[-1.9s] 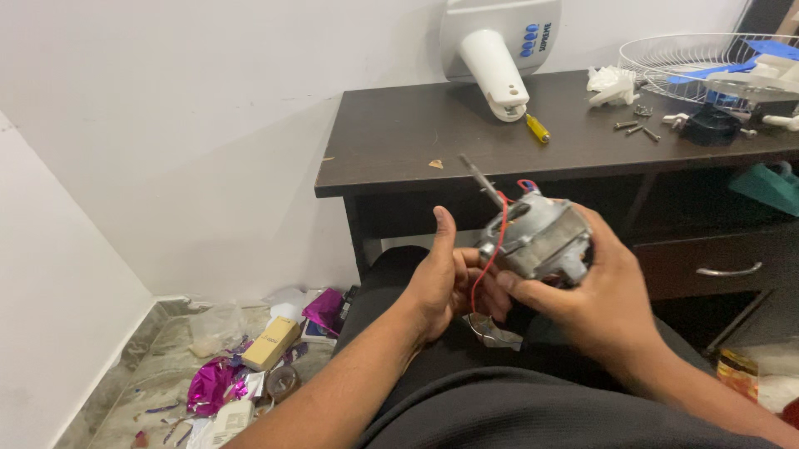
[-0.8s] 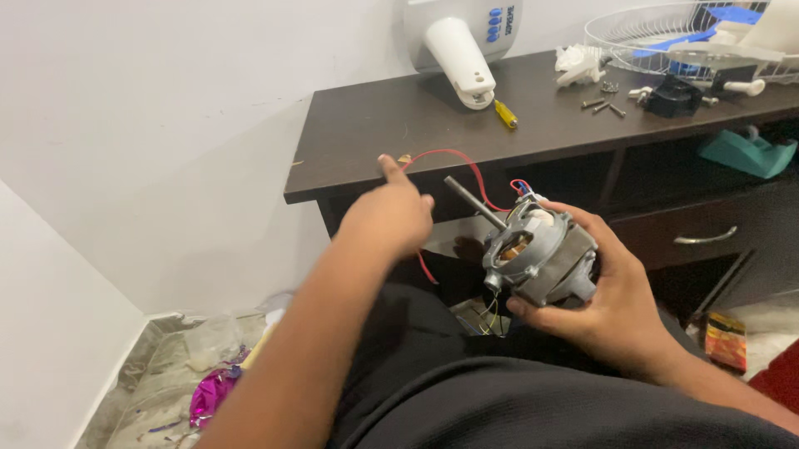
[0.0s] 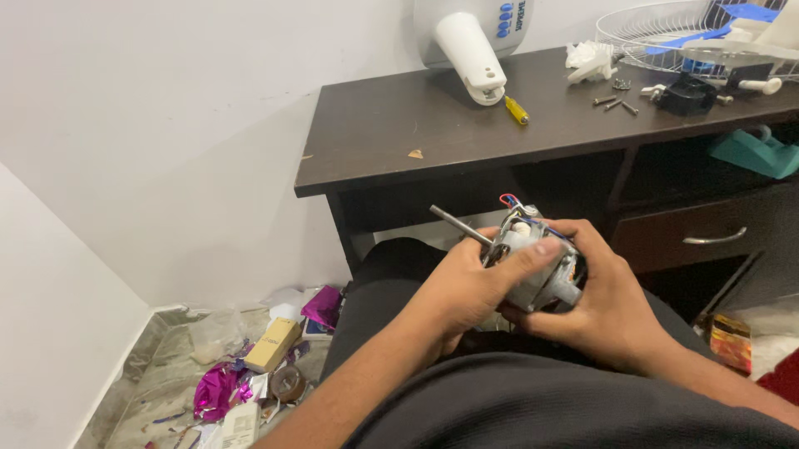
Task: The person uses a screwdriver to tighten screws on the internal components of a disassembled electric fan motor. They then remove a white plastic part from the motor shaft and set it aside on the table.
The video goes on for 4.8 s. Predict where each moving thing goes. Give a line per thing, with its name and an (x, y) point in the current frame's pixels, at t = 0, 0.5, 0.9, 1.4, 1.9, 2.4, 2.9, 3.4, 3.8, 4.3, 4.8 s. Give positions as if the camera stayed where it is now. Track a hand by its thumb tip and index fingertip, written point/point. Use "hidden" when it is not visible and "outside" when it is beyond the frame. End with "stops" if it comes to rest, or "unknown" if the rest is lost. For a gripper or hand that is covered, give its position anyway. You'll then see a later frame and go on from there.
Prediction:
grey metal fan motor with wires: (534, 263) (530, 261) (528, 261) (524, 270) (510, 280) (505, 278) (501, 278) (496, 281) (498, 283) (497, 286) (512, 292)
left hand: (545, 247)/(532, 242) (519, 239)/(510, 217) (525, 255)/(510, 217) (502, 255)/(511, 232) (519, 269)/(522, 271) (502, 252)/(511, 272) (493, 251)/(505, 268) (489, 253)/(501, 266) (499, 258)/(512, 270) (493, 247)/(511, 265) (493, 245)/(524, 284)
right hand: (518, 315)/(540, 230) (505, 310)/(538, 236) (509, 311)/(537, 241) (504, 317)/(526, 237) (489, 328)/(519, 236) (482, 307)/(518, 248) (489, 293)/(513, 250) (493, 296)/(497, 241) (496, 298)/(503, 238) (508, 273)/(511, 229) (497, 321)/(493, 250)

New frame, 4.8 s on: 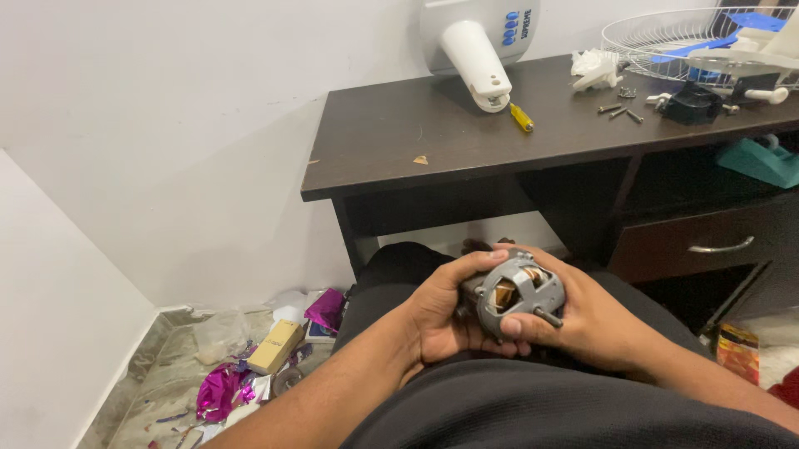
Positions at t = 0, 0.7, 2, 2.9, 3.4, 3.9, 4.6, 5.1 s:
grey metal fan motor with wires: (514, 294) (530, 284) (492, 265) (500, 268) (484, 252) (473, 249) (460, 237) (509, 274)
left hand: (496, 247)/(526, 287) (508, 241)/(522, 292) (460, 231)/(505, 278) (478, 235)/(505, 284) (478, 237)/(479, 254) (459, 228)/(481, 257) (437, 222)/(475, 237) (499, 253)/(498, 273)
right hand: (499, 324)/(496, 252) (512, 266)/(515, 282) (574, 244)/(538, 254) (589, 226)/(587, 252) (509, 280)/(523, 268) (535, 260)/(531, 256) (586, 270)/(587, 276) (624, 228)/(622, 222)

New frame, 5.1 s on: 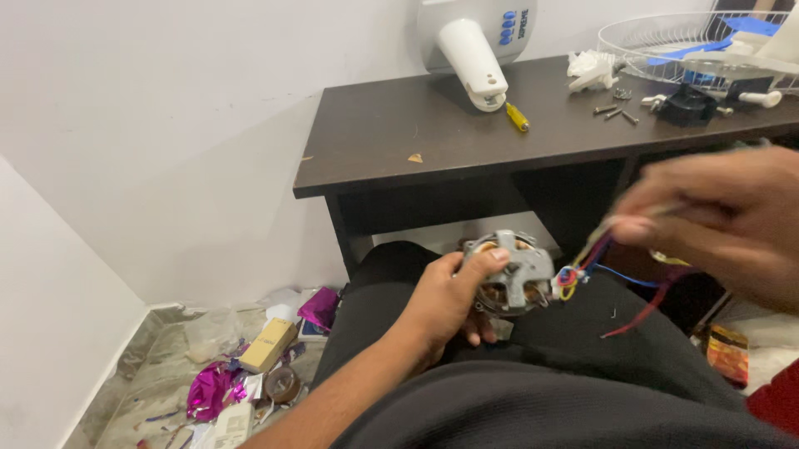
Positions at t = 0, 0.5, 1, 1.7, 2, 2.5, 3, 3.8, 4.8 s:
grey metal fan motor with wires: (509, 274) (505, 269) (452, 240) (490, 262) (515, 284) (536, 297) (547, 322) (553, 323) (508, 271)
left hand: (499, 253)/(498, 273) (462, 245)/(506, 283) (413, 215)/(466, 244) (483, 236)/(493, 278) (520, 259)/(509, 296) (537, 270)/(513, 302) (554, 315)/(516, 314) (557, 315)/(512, 311) (499, 248)/(494, 285)
right hand: (625, 230)/(624, 223) (510, 225)/(492, 235) (495, 253)/(487, 250) (510, 302)/(517, 290) (535, 273)/(540, 259) (535, 248)/(538, 251) (543, 267)/(541, 280) (547, 261)/(544, 272) (590, 248)/(576, 236)

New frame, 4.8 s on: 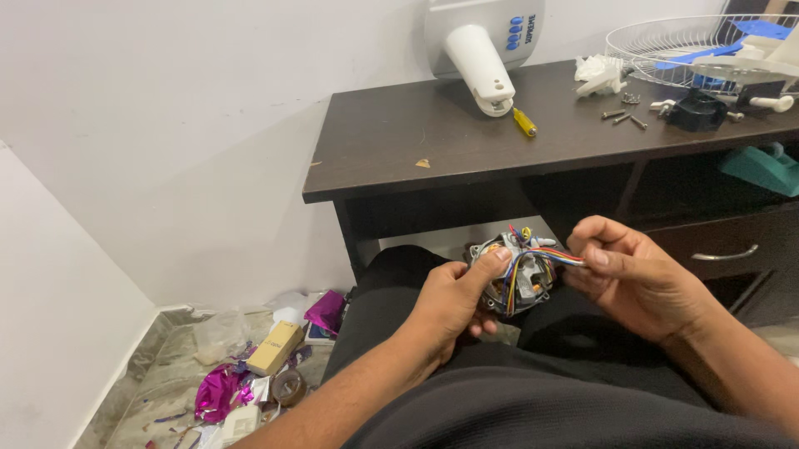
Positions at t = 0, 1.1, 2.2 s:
grey metal fan motor with wires: (512, 274) (465, 250) (526, 276)
left hand: (503, 252)/(497, 288) (433, 225)/(472, 261) (485, 236)/(508, 287)
right hand: (593, 252)/(580, 241) (698, 297)/(707, 289) (556, 248)/(521, 284)

